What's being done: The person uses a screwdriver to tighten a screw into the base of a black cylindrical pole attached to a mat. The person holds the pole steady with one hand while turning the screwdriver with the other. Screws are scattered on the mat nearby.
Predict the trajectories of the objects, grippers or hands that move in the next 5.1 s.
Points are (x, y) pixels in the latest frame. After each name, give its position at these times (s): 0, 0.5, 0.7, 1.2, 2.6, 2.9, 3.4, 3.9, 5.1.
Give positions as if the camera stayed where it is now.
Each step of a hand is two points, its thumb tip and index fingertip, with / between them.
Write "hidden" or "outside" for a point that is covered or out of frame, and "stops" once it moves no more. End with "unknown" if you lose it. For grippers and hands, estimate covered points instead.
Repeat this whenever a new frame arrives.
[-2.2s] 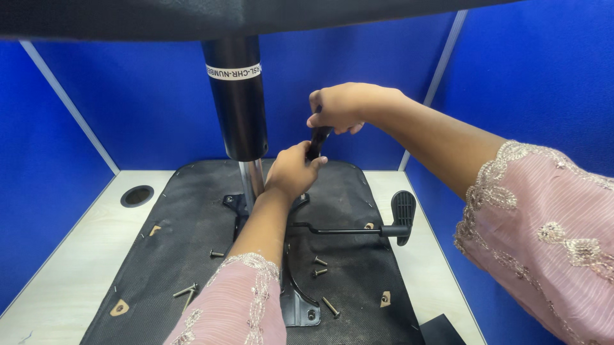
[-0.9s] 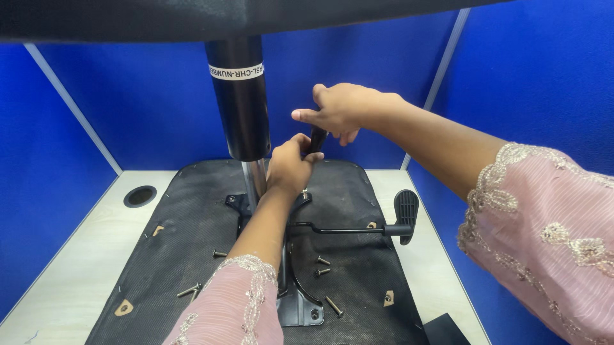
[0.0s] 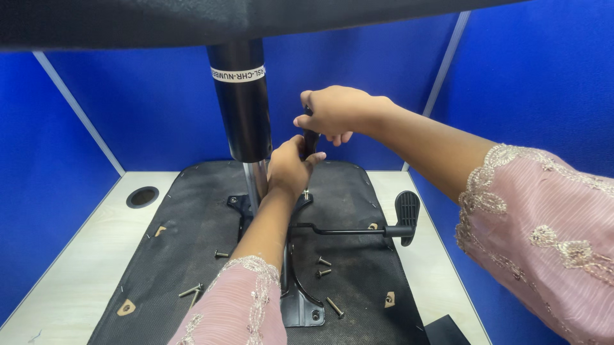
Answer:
right hand: (297, 120)/(313, 113) (299, 121)/(322, 104) (296, 124)/(325, 120) (304, 122)/(321, 107) (297, 131)/(300, 117) (293, 121)/(308, 114) (313, 136)/(295, 123) (308, 135)/(309, 124) (300, 136)/(312, 112)

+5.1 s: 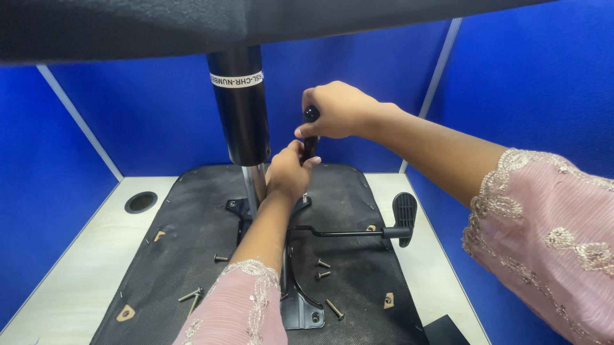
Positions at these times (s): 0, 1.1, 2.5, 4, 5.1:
left hand: (319, 158)/(307, 151) (325, 162)/(314, 153) (328, 166)/(313, 157) (332, 170)/(316, 158) (324, 166)/(321, 152)
right hand: (299, 136)/(311, 112) (301, 135)/(310, 131) (309, 125)/(331, 131) (312, 131)/(336, 135) (338, 142)/(325, 130)

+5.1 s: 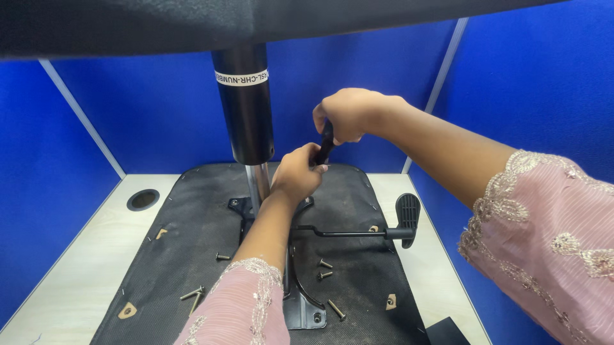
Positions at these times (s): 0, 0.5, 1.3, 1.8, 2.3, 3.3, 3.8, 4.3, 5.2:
black-handled screwdriver: (321, 156) (318, 157) (324, 158) (323, 158) (322, 159) (317, 159) (328, 154) (371, 176) (341, 194)
left hand: (326, 167)/(323, 153) (332, 172)/(317, 161) (334, 175)/(319, 161) (330, 173)/(320, 163) (332, 171)/(325, 159) (322, 170)/(316, 169) (303, 181)/(304, 172) (309, 187)/(311, 184) (312, 171)/(311, 177)
right hand: (340, 143)/(327, 131) (312, 139)/(335, 137) (313, 134)/(357, 144) (333, 154)/(324, 137) (329, 147)/(334, 143) (317, 147)/(315, 136) (338, 146)/(333, 133) (393, 173)/(392, 164) (355, 208)/(368, 199)

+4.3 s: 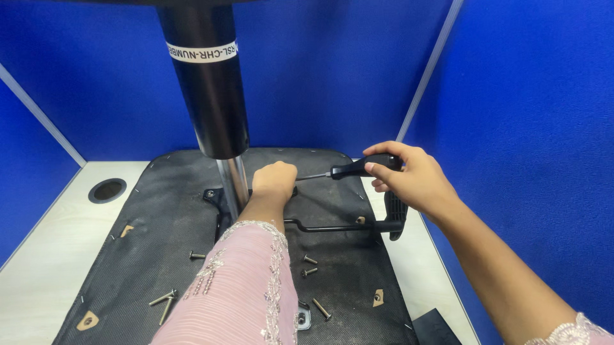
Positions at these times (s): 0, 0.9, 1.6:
black-handled screwdriver: (345, 172) (317, 190) (315, 197)
left hand: (283, 183)/(286, 180) (286, 165)/(286, 172) (299, 213)/(300, 207)
right hand: (368, 169)/(367, 157) (332, 205)/(345, 194) (328, 218)/(342, 202)

